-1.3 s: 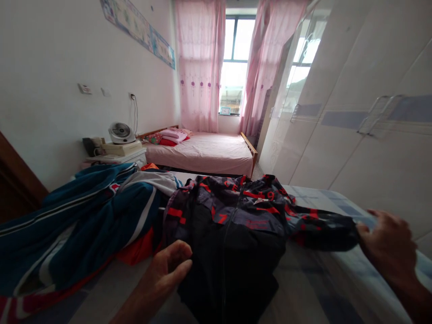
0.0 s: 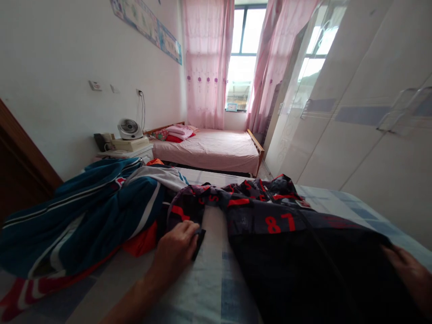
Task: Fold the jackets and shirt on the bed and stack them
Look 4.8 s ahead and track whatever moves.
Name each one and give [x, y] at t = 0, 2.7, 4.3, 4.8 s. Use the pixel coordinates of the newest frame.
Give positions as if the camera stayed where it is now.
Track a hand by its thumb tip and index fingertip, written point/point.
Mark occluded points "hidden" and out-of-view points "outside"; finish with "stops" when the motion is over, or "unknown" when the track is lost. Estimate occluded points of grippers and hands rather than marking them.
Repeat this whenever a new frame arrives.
black jacket with red print: [297, 241] [297, 262] [241, 252] [287, 247]
left hand: [198, 238]/[201, 230] [190, 224]/[188, 230] unknown

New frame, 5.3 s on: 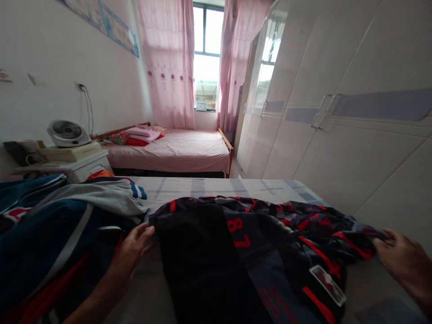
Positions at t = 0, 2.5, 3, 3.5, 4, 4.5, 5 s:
black jacket with red print: [253, 252] [244, 176] [232, 224] [232, 235] stops
left hand: [152, 227]/[152, 222] [150, 185]/[156, 176] [166, 239]/[168, 233] [158, 254]/[160, 250] [148, 258]/[145, 237] [182, 250]/[190, 233] [176, 249]/[178, 232]
right hand: [376, 238]/[380, 226] [333, 197]/[328, 198] [300, 233]/[298, 230] [317, 257]/[313, 258] [326, 256]/[320, 256] [285, 226]/[283, 212] [257, 232]/[254, 220]

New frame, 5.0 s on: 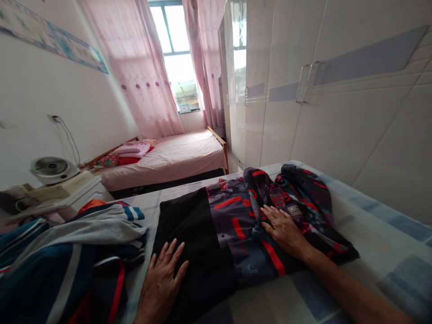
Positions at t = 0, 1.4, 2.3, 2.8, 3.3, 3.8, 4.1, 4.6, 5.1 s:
left hand: [184, 263]/[184, 244] [181, 263]/[180, 245] [184, 262]/[184, 244] [185, 261]/[185, 244] [178, 254]/[180, 237] [190, 242]/[197, 233] [174, 281]/[183, 278] [181, 285]/[192, 267] [207, 268]/[205, 245]
right hand: [264, 224]/[259, 212] [263, 223]/[260, 210] [267, 182]/[270, 183] [257, 184]/[252, 181] [284, 247]/[270, 232] [322, 236]/[314, 232] [325, 245]/[318, 241] [319, 237]/[304, 229] [261, 241]/[255, 224]

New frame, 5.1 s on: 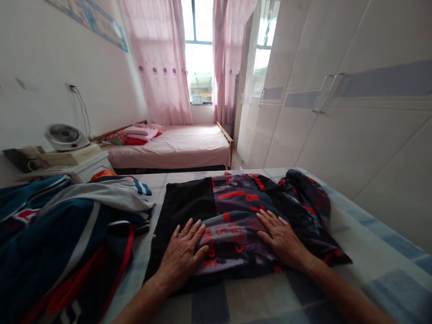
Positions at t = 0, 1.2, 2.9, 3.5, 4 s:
black jacket with red print: [240, 225] [234, 220] [241, 234] [238, 231] [237, 231]
left hand: [207, 248]/[207, 228] [181, 187]/[180, 185] [217, 221]/[214, 207] stops
right hand: [259, 234]/[255, 218] [260, 177]/[257, 177] [258, 192]/[263, 194] [257, 176]/[256, 179] [260, 180]/[257, 174]

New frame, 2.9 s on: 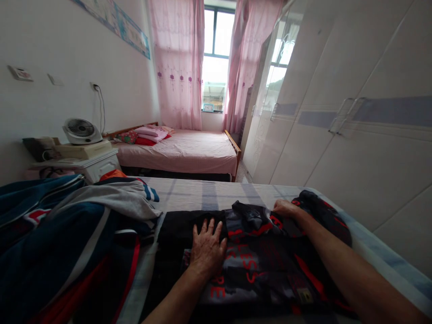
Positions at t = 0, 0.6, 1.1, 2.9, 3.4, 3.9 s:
left hand: [226, 239]/[222, 222] [226, 238]/[222, 223] [225, 239]/[222, 223] [215, 276]/[212, 260] [183, 244]/[176, 220] [184, 245]/[198, 235]
right hand: [269, 210]/[274, 213] [271, 195]/[269, 197] [278, 201]/[274, 194] [325, 268]/[299, 246] [279, 213]/[273, 209] [280, 209]/[277, 214]

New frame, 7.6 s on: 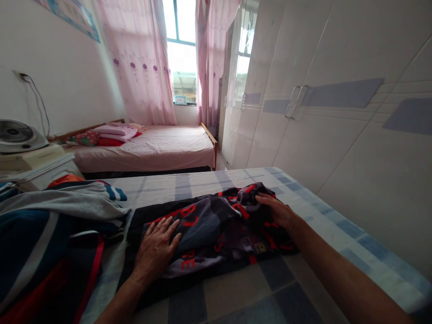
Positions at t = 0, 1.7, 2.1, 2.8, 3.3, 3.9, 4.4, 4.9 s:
black jacket with red print: [216, 234] [224, 228] [197, 231] [181, 242] [193, 244] [199, 255] [195, 251] [195, 251]
left hand: [180, 234]/[180, 220] [223, 228]/[217, 216] [202, 226]/[209, 215] [152, 278]/[162, 264] [140, 237]/[151, 229] [160, 214]/[157, 210] [137, 216]/[135, 212] [142, 232]/[145, 232]
right hand: [253, 199]/[248, 198] [281, 206]/[281, 206] [211, 180]/[208, 176] [193, 195]/[197, 197] [231, 216]/[230, 219] [214, 201]/[214, 201] [211, 192]/[211, 189] [225, 207]/[222, 201]

